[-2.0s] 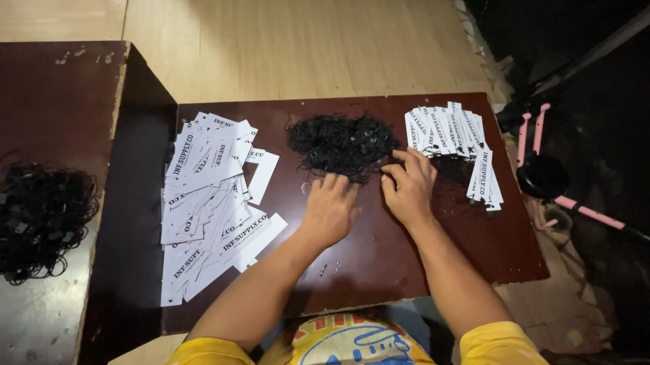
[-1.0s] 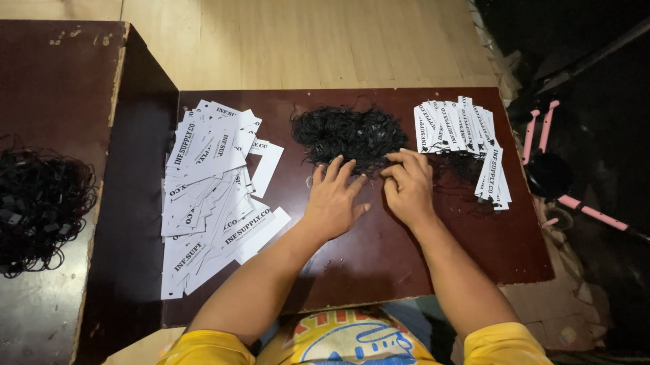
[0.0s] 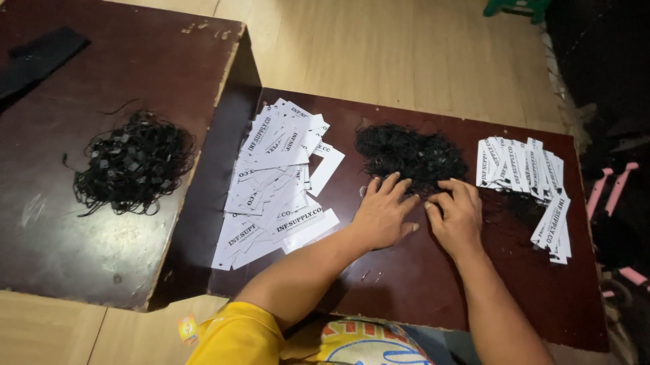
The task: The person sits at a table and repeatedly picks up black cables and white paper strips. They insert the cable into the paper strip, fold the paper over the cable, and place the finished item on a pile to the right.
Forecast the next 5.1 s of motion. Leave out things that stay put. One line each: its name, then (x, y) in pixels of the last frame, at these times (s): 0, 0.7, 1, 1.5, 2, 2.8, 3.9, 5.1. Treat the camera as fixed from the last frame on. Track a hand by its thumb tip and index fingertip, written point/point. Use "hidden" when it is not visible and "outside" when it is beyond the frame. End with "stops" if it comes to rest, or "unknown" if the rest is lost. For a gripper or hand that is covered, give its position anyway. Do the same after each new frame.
thin black cord: hidden hidden (432, 196) (422, 199) (431, 198) (420, 200) (411, 193) (413, 203)
left hand: (414, 228)/(416, 199) (415, 228)/(416, 198) (415, 229)/(416, 197) (418, 213)/(411, 198) (414, 204)/(412, 202) (428, 216)/(417, 217) (395, 178)/(399, 173) (416, 208)/(400, 214)
right hand: (428, 201)/(433, 202) (435, 197)/(437, 195) (444, 196)/(439, 195) (430, 201)/(430, 199) (451, 195)/(450, 196) (417, 216)/(412, 203) (430, 204)/(428, 213) (410, 210)/(411, 210)

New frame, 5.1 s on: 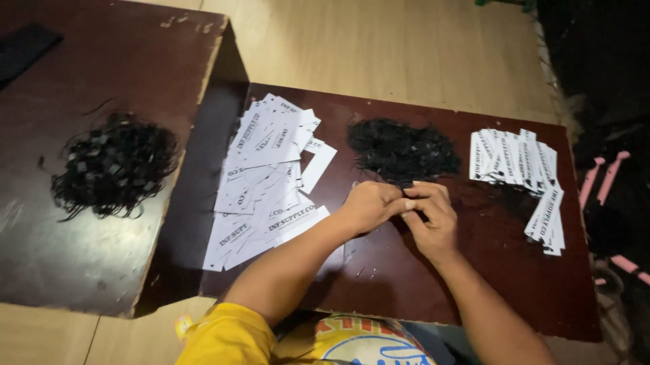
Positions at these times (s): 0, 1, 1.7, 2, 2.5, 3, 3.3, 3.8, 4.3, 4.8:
white printed paper tag: hidden hidden hidden hidden (278, 147) (359, 187) (362, 186) (367, 178) (369, 199) (365, 205)
thin black cord: (406, 198) (388, 196) (355, 188) (361, 189) (366, 190) (372, 199) (382, 193) (389, 180) (390, 176) (383, 181)
left hand: (410, 203)/(394, 210) (317, 161)/(302, 150) (289, 163)/(267, 151) (279, 166)/(265, 158) (286, 149)/(282, 146) (346, 191)/(355, 178) (349, 186)/(354, 169) (361, 155)/(367, 142) (376, 178)/(385, 174) (378, 180)/(385, 181)
right hand: (404, 205)/(405, 206) (393, 203)/(394, 208) (356, 196)/(360, 199) (364, 195)/(365, 198) (368, 193)/(369, 197) (371, 197)/(375, 200) (382, 191)/(382, 195) (396, 179)/(396, 184) (394, 181)/(393, 187) (388, 185)/(389, 191)

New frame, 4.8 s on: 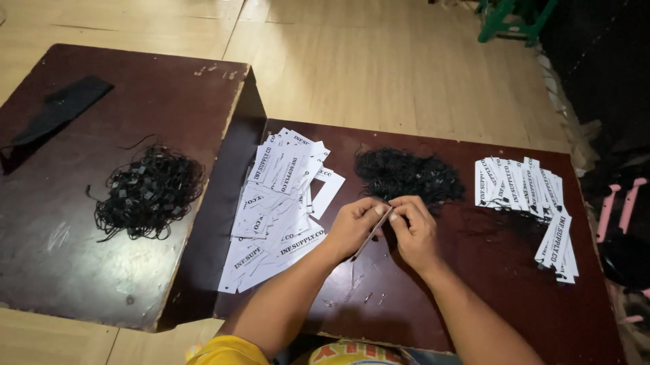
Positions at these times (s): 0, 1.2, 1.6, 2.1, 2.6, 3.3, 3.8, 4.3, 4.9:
white printed paper tag: (372, 232) (369, 239) (368, 240) (368, 242) (374, 207) (386, 193) (394, 189) (389, 187) (399, 185)
thin black cord: (389, 209) (386, 214) (384, 215) (381, 214) (383, 219) (374, 205) (386, 216) stops
left hand: (383, 208)/(391, 209) (384, 214)/(381, 215) (384, 214)/(380, 215) (381, 209)/(380, 216) (374, 207)/(377, 213) (366, 195)/(365, 199) (385, 217)/(385, 209) (382, 212)/(381, 212) (367, 200)/(363, 207)
right hand: (393, 213)/(394, 219) (386, 216)/(389, 220) (386, 217)/(387, 220) (385, 220)/(381, 210) (387, 219)/(389, 217) (395, 212)/(395, 208) (396, 212)/(400, 205) (399, 208)/(397, 205) (409, 203)/(407, 202)

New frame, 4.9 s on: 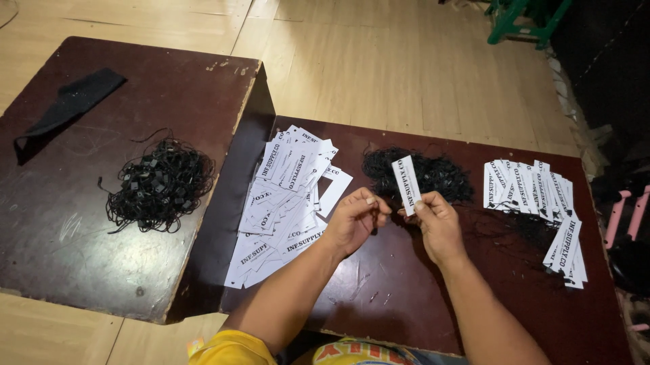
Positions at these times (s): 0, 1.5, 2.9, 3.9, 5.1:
white printed paper tag: (407, 185) (442, 169) (571, 242) stops
thin black cord: (393, 212) (414, 212) (536, 271) (547, 276) (547, 276)
left hand: (375, 199)/(371, 206) (395, 219)/(392, 219) (402, 244)/(398, 244) (410, 243)/(414, 236) (415, 253)/(423, 238)
right hand: (417, 204)/(415, 202) (436, 194)/(441, 192) (571, 265)/(578, 264) (495, 243)/(495, 237) (446, 219)/(447, 215)

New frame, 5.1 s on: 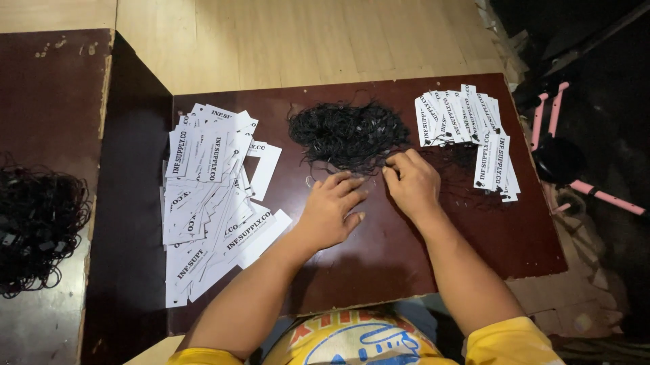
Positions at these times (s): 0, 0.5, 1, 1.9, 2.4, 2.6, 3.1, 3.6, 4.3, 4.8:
thin black cord: hidden hidden hidden (374, 171) (357, 179) (357, 179) (351, 172) (346, 171) (346, 179) (348, 194)
left hand: (363, 213)/(367, 196) (363, 217)/(366, 191) (363, 211)/(364, 182) (349, 197)/(355, 172) (348, 194)/(358, 185) (344, 189)/(351, 181) (326, 175)/(334, 170) (310, 163)/(311, 158) (339, 185)/(339, 174) (347, 191)/(351, 174)
right hand: (387, 169)/(388, 164) (388, 167)/(395, 168) (379, 173)/(380, 166) (380, 174)/(380, 164) (360, 182)/(360, 180) (363, 177)/(364, 180) (370, 175)/(372, 177) (375, 170)/(375, 174) (353, 192)/(352, 185) (350, 198)/(349, 197)

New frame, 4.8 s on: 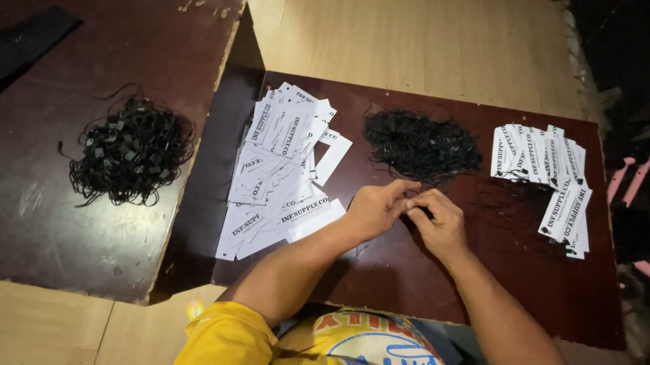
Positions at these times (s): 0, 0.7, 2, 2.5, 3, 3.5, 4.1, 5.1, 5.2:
thin black cord: (408, 203) (401, 202) (368, 208) (370, 206) (374, 202) (391, 187) (405, 186) (414, 181) (414, 180)
white printed paper tag: hidden hidden hidden (306, 135) (330, 144) (368, 189) (384, 201) stops
left hand: (407, 200)/(417, 184) (357, 152)/(351, 141) (297, 146)/(277, 141) (308, 149)/(301, 152) (322, 144)/(333, 140) (370, 168)/(384, 161) (388, 182)/(402, 176) stops
right hand: (408, 207)/(408, 206) (411, 203)/(410, 206) (374, 205)/(372, 209) (377, 204)/(375, 207) (381, 199)/(379, 203) (399, 189)/(396, 193) (407, 185)/(408, 189) (423, 176)/(418, 182) (425, 176)/(419, 183)

